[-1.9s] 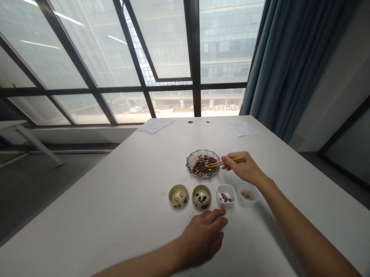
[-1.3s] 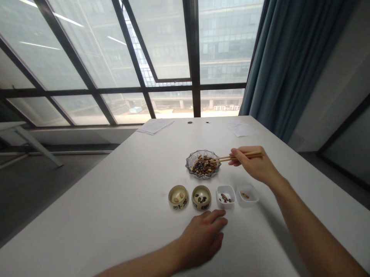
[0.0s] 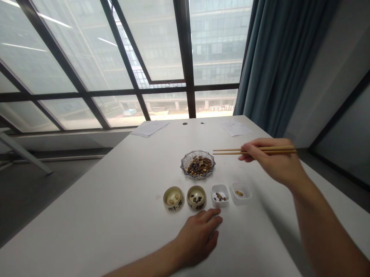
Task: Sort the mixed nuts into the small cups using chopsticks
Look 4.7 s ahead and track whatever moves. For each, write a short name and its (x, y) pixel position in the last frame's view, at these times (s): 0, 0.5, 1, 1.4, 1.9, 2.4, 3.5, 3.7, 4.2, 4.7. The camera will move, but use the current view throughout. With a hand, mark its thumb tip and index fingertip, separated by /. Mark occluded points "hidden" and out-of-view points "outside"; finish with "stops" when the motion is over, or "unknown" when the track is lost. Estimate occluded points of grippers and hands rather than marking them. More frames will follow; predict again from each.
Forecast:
pair of wooden chopsticks: (254, 152) (224, 164) (223, 164) (223, 161) (201, 193) (200, 188) (219, 163) (218, 164) (237, 155) (247, 172)
pale pumpkin seed: hidden hidden hidden (199, 164) (169, 190) hidden hidden hidden hidden hidden
small brown nut: hidden hidden hidden hidden hidden hidden hidden hidden (207, 162) (219, 189)
right hand: (241, 144)/(241, 151) (215, 156)/(218, 166) (216, 155)/(217, 165) (218, 153)/(217, 163) (193, 189)/(196, 204) (193, 183)/(197, 197) (213, 155)/(214, 165) (213, 155)/(213, 165) (229, 142)/(229, 154) (233, 161)/(238, 176)

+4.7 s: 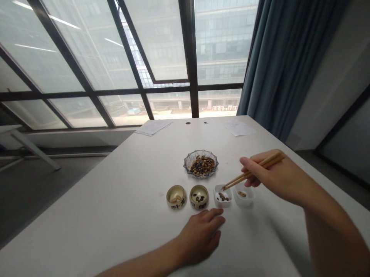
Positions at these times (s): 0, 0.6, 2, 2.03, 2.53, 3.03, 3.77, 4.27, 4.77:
pair of wooden chopsticks: (252, 172) (255, 165) (217, 160) (217, 160) (216, 162) (220, 161) (227, 160) (254, 153) (276, 179)
brown almond: hidden hidden hidden hidden hidden hidden hidden (223, 157) (249, 191)
left hand: (217, 235)/(226, 224) (217, 235)/(227, 224) (219, 239)/(229, 236) stops
right hand: (237, 161)/(243, 176) (240, 154)/(244, 169) (215, 157)/(215, 163) (215, 157)/(215, 163) (212, 162)/(213, 167) (216, 156)/(221, 168) (218, 155)/(222, 164) (245, 144)/(246, 156) (258, 172)/(271, 185)

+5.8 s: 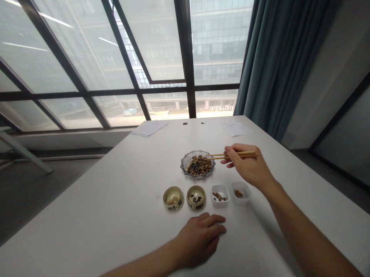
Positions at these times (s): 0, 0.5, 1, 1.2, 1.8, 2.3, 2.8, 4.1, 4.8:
pair of wooden chopsticks: (232, 156) (215, 165) (213, 166) (213, 165) (216, 166) (229, 162) (222, 180) (219, 163) (222, 162)
dark seed: hidden hidden hidden hidden hidden (192, 163) (194, 189) hidden hidden
right hand: (223, 147)/(223, 156) (208, 158)/(212, 169) (207, 158)/(211, 170) (208, 158)/(213, 170) (214, 155)/(213, 169) (230, 147)/(222, 163) (211, 167)/(219, 189) (213, 155)/(216, 167) (220, 149)/(220, 163)

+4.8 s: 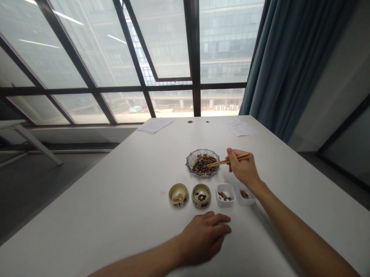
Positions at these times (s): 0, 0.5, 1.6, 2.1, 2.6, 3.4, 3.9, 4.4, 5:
pair of wooden chopsticks: (229, 161) (266, 164) (243, 155) (232, 154) (219, 162) (217, 161) (268, 152) (316, 179) (301, 172)
small brown nut: (209, 166) (221, 171) hidden hidden hidden hidden hidden hidden hidden
brown almond: hidden hidden hidden hidden hidden hidden (224, 144) (258, 175) hidden
right hand: (227, 148)/(226, 162) (252, 146)/(252, 168) (234, 148)/(232, 154) (227, 151)/(223, 153) (215, 160)/(213, 165) (213, 158)/(213, 166) (256, 144)/(250, 149) (301, 172)/(294, 174) (282, 162)/(277, 172)

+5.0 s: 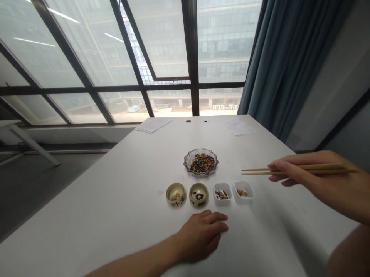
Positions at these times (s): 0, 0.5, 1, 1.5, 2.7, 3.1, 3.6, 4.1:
pair of wooden chopsticks: (295, 170) (245, 154) (211, 169) (210, 170) (215, 165) (206, 187) (209, 180) (215, 162)
pale pumpkin seed: hidden hidden hidden hidden (192, 161) (174, 182) hidden hidden
right hand: (276, 161)/(272, 170) (234, 148)/(227, 152) (207, 167)/(208, 178) (205, 169)/(205, 178) (209, 162)/(208, 173) (198, 185)/(198, 198) (203, 177)/(199, 187) (211, 158)/(209, 167)

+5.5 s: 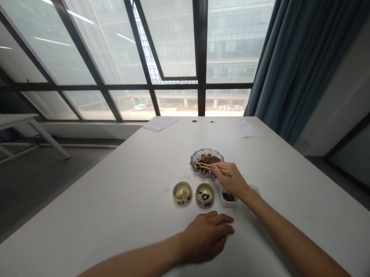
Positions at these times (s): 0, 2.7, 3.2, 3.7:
pair of wooden chopsticks: (214, 168) (228, 162) (236, 172) (248, 188)
right hand: (211, 165)/(211, 176) (225, 156)/(223, 169) unknown

